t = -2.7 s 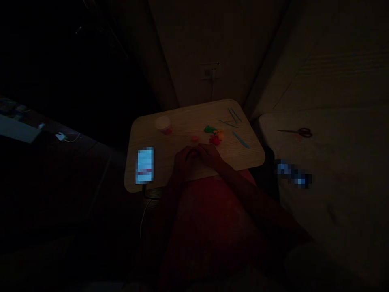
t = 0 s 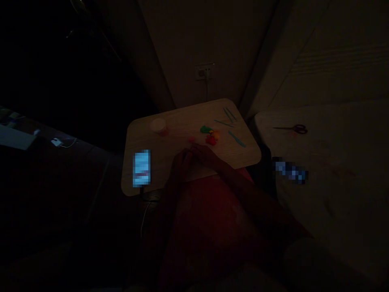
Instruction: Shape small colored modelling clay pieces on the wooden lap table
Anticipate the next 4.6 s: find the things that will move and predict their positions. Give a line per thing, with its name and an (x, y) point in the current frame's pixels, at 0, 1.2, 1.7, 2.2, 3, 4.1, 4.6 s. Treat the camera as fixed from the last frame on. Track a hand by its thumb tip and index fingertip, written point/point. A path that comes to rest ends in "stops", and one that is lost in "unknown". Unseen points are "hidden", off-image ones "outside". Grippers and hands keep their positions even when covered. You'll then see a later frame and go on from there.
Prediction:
left hand: (192, 151)/(193, 156) (185, 150)/(187, 154) (186, 149)/(187, 157) (185, 148)/(181, 153) (185, 150)/(188, 149) (191, 151)/(192, 156) (192, 152)/(192, 158)

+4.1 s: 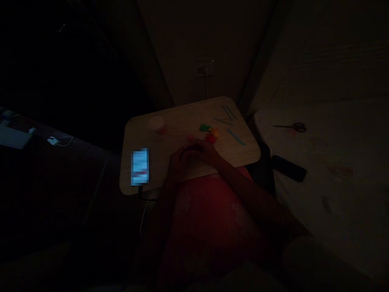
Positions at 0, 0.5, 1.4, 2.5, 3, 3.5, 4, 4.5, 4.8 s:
left hand: (190, 150)/(191, 154) (191, 151)/(191, 156) (192, 153)/(188, 142) (191, 152)/(191, 138) (195, 155)/(193, 142) (193, 153)/(193, 146) (187, 150)/(188, 151) (186, 149)/(185, 149) (181, 149)/(188, 147)
right hand: (188, 153)/(186, 148) (189, 150)/(187, 149) (188, 150)/(187, 147) (189, 147)/(187, 146) (192, 143)/(188, 147) (187, 152)/(184, 151) (185, 156)/(186, 157) (184, 156)/(187, 153) (188, 152)/(184, 151)

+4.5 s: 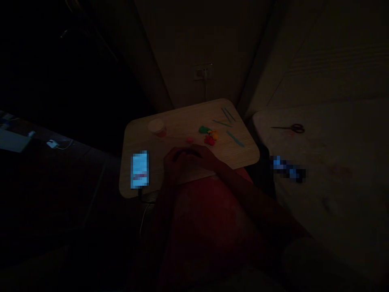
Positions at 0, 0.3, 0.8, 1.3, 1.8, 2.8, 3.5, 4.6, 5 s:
left hand: (186, 151)/(185, 151) (181, 151)/(187, 149) (189, 158)/(193, 148) (194, 160)/(195, 146) (190, 154)/(193, 151) (192, 155)/(192, 141) (189, 156)/(187, 149) (192, 155)/(191, 148) (186, 153)/(187, 154)
right hand: (184, 158)/(187, 155) (188, 154)/(183, 153) (190, 154)/(188, 157) (188, 155)/(189, 159) (187, 155)/(185, 160) (184, 155)/(186, 154) (188, 153)/(192, 161) (188, 150)/(184, 152) (185, 154)/(186, 160)

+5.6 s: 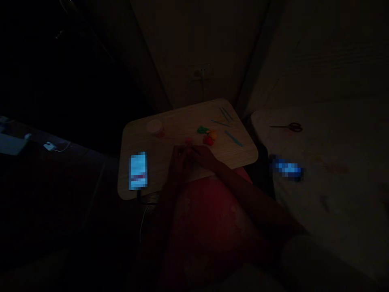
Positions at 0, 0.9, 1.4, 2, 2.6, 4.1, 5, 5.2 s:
dark blue modelling clay piece: (188, 152) (187, 152) (185, 154) (181, 159) (184, 155) stops
left hand: (191, 157)/(192, 144) (189, 157)/(190, 145) (190, 160)/(190, 149) (189, 157)/(191, 155) (189, 159)/(189, 149) (184, 154)/(181, 149) (187, 157)/(192, 147) (191, 158)/(191, 149)
right hand: (185, 151)/(186, 155) (189, 148)/(189, 156) (186, 154)/(189, 161) (182, 160)/(181, 158) (185, 154)/(189, 162) (184, 153)/(185, 157) (188, 156)/(191, 161) (188, 156)/(191, 162)

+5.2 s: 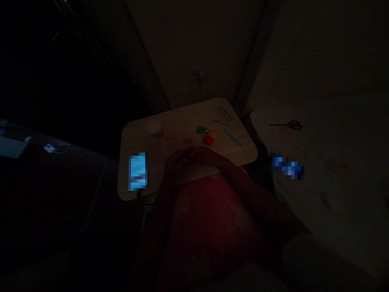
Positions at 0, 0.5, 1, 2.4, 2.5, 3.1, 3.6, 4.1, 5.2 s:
right hand: (187, 155)/(191, 162) (186, 153)/(186, 161) (181, 155)/(186, 156) (185, 154)/(184, 156) (185, 154)/(184, 157) (186, 155)/(188, 161) (185, 152)/(191, 164) (181, 156)/(185, 160) (186, 151)/(188, 157)

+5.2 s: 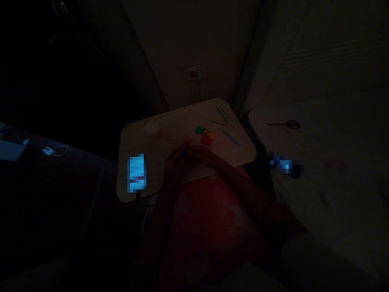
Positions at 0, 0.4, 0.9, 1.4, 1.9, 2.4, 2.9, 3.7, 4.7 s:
right hand: (185, 152)/(187, 158) (184, 154)/(189, 161) (182, 155)/(186, 162) (180, 157)/(183, 157) (183, 155)/(182, 154) (184, 154)/(186, 160) (184, 152)/(187, 163) (179, 162)/(186, 159) (183, 157)/(188, 163)

